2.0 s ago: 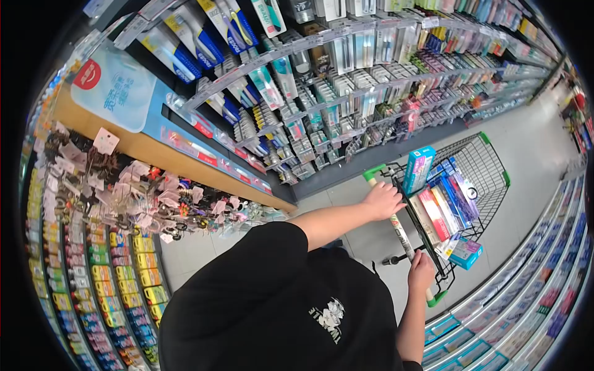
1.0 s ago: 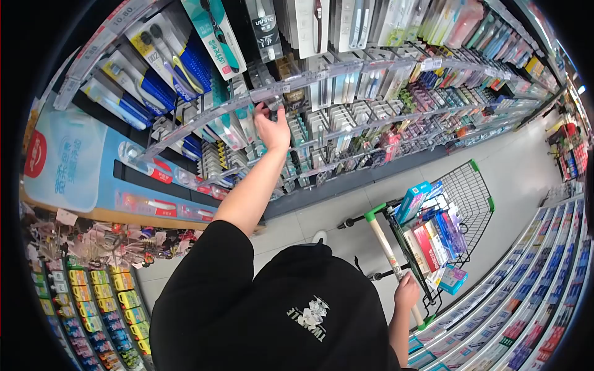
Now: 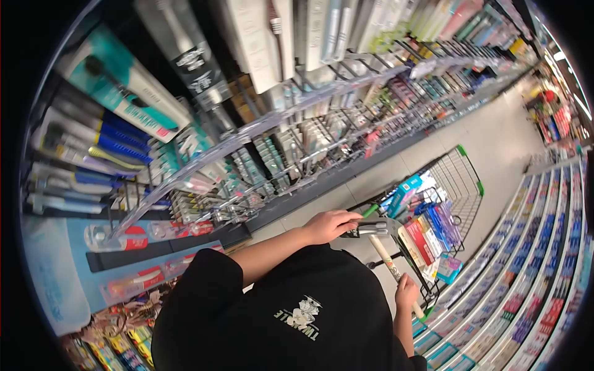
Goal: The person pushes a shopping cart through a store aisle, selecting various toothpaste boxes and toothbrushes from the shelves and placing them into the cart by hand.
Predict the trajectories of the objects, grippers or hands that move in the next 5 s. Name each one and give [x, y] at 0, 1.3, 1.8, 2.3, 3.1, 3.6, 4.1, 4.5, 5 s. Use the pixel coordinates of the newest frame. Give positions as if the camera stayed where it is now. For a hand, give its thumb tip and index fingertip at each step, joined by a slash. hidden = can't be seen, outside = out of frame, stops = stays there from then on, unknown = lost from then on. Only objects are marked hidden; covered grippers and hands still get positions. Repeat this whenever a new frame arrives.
wire shopping cart with green trim: [431, 224] [459, 235] [455, 240] [441, 237] [442, 239] [443, 239] [440, 239] [471, 266] [460, 250]
dark gray toothbrush pack: [360, 228] [442, 269] [440, 272] [440, 272] [440, 272] [440, 272] [440, 272] [440, 272] hidden
brown and gold toothbrush pack: [247, 104] [247, 104] [247, 104] [247, 104] [245, 104] [252, 116] [269, 144] [385, 282] [438, 267]
left hand: [355, 227]/[360, 218] [389, 261]/[384, 251] [394, 248]/[376, 244] [392, 245]/[377, 241] [257, 113]/[237, 117] [254, 124]/[245, 119] [275, 157]/[268, 149] [399, 294]/[405, 286] [392, 280]/[388, 265]
right hand: [406, 274]/[402, 283] [444, 273]/[444, 273] [423, 288]/[423, 288] [420, 284]/[418, 290] [424, 291]/[422, 298] [425, 292]/[423, 299] [423, 291]/[422, 297] [421, 311]/[433, 290] [455, 293]/[454, 288]

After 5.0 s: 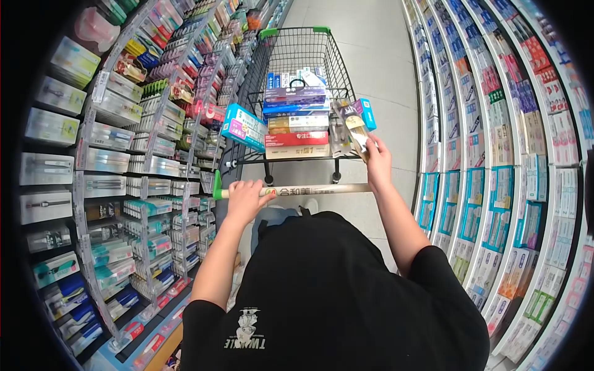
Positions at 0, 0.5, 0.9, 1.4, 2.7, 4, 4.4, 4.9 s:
wire shopping cart with green trim: [298, 106] [301, 101] [292, 94] [292, 65] [286, 38] [290, 34] stops
brown and gold toothbrush pack: [354, 128] [341, 130] [353, 72] stops
red cartoon-figure toothbrush pack: [128, 68] [128, 68] [128, 68] [128, 68] [123, 66] [231, 43] [252, 45] [254, 49]
left hand: [273, 197]/[259, 189] [274, 190]/[261, 185] [282, 173]/[265, 173] [282, 134]/[265, 135] [136, 70]/[141, 72] [235, 57]/[242, 54] [260, 60]/[253, 54] [264, 57]/[256, 58]
right hand: [365, 139]/[364, 134] [350, 128]/[355, 125] [311, 154]/[325, 159] [310, 116]/[325, 125] [310, 76]/[321, 85] [305, 77]/[316, 86] stops

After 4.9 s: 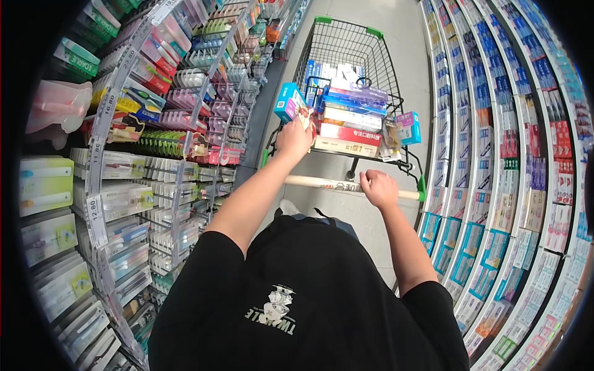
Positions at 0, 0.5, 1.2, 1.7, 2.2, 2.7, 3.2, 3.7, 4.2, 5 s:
wire shopping cart with green trim: [351, 104] [350, 105] [350, 104] [350, 107] [349, 109] [350, 100] [357, 86] [358, 71] [361, 59] [365, 49]
red cartoon-figure toothbrush pack: [305, 125] [284, 126] [301, 125] [305, 131] [339, 31] stops
left hand: [311, 128]/[298, 123] [279, 123]/[276, 110] [301, 92]/[293, 97] [315, 105]/[305, 90] [304, 171]/[293, 176] [309, 162]/[297, 168] [315, 137]/[302, 146] [323, 104]/[310, 115] [330, 82]/[320, 92] [339, 64]/[329, 73]
right hand: [361, 175]/[369, 183] [362, 174]/[370, 182] [360, 176]/[369, 184] [362, 178]/[369, 187] [362, 178]/[370, 185] [366, 170]/[373, 178] [369, 147]/[376, 155] [375, 117]/[383, 127] [381, 96]/[388, 106] [388, 75]/[394, 84]

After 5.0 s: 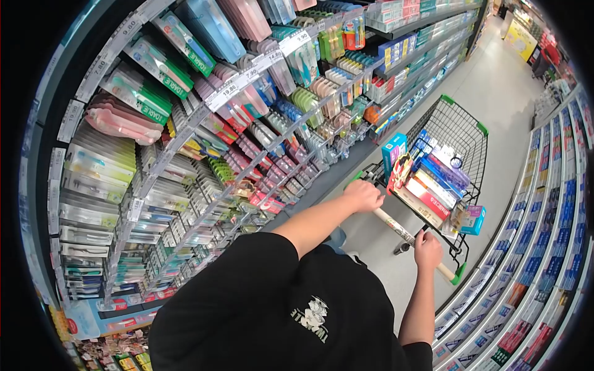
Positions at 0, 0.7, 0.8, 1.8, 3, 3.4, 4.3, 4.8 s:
wire shopping cart with green trim: [436, 180] [452, 158] [453, 156] [452, 149] [456, 146] [456, 146] [462, 143] [464, 142]
blue and white toothbrush pack: [263, 91] [263, 91] [263, 91] [262, 103] [288, 103] [418, 164] [435, 138] [447, 124]
left hand: [381, 199]/[369, 201] [409, 164]/[400, 167] [413, 161]/[405, 165] [269, 95]/[249, 94] [285, 106]/[284, 107] [409, 155]/[409, 154] [412, 165]/[415, 156] [414, 165]/[416, 156]
right hand: [422, 231]/[423, 242] [444, 197]/[446, 210] [446, 196]/[448, 208] [449, 192]/[452, 178] [444, 211]/[447, 204] [434, 155]/[437, 139] [438, 135]/[438, 138] [441, 157]/[443, 158]

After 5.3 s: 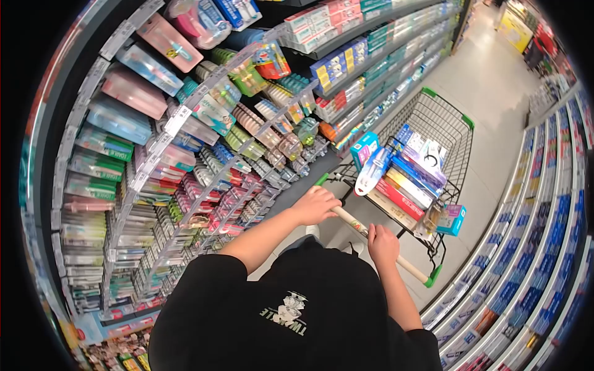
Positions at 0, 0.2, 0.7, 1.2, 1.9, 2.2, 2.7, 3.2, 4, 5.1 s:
wire shopping cart with green trim: [414, 173] [416, 172] [423, 165] [426, 155] stops
blue and orange children's toothbrush pack: [269, 59] [269, 59] [269, 59] [269, 54] [278, 59] [298, 70] [356, 158] [403, 144] [392, 139] [392, 139]
green children's toothbrush pack: [247, 76] [247, 76] [247, 76] [247, 76] [247, 76] [247, 76] [247, 76] [247, 76] [247, 76] [310, 116]
left hand: [336, 216]/[338, 205] [341, 213]/[345, 202] [294, 120]/[288, 112] [279, 58]/[260, 58] [275, 59]/[274, 59] [290, 69]/[291, 69] [348, 151]/[354, 148] [320, 128]/[321, 116] [265, 92]/[246, 89] [294, 119]/[298, 119]
right hand: [371, 226]/[376, 236] [378, 224]/[383, 233] [391, 210]/[395, 221] [398, 204]/[400, 212] [402, 204]/[403, 211] [402, 204]/[403, 211] [363, 163]/[372, 150] [402, 161]/[407, 163] [394, 175]/[397, 189] [394, 182]/[396, 191]

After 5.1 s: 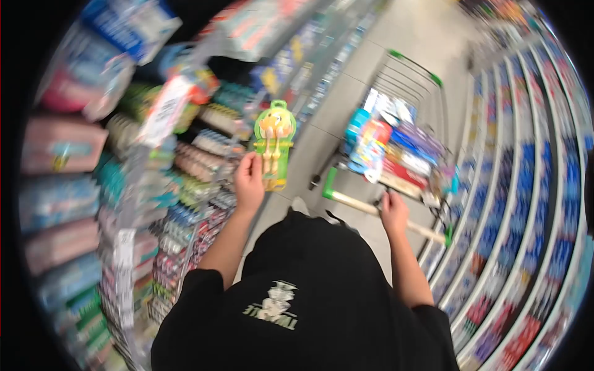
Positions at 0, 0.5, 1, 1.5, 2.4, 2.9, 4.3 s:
wire shopping cart with green trim: [403, 144] [403, 144] [404, 137] [403, 136] [402, 134] [400, 132] [413, 103]
green children's toothbrush pack: [274, 146] [368, 203] [417, 170] [410, 162] [407, 157] stops
left hand: [257, 158]/[261, 155] [354, 191]/[355, 188] [359, 206]/[355, 197] [357, 207]/[347, 198] [365, 191]/[339, 193] [359, 182]/[336, 185] [373, 71]/[367, 60]
right hand: [385, 194]/[388, 202] [399, 204]/[392, 202] [442, 193]/[438, 189] [437, 179]/[431, 179] [410, 208]/[407, 217] [406, 204]/[402, 213] [424, 166]/[432, 169]

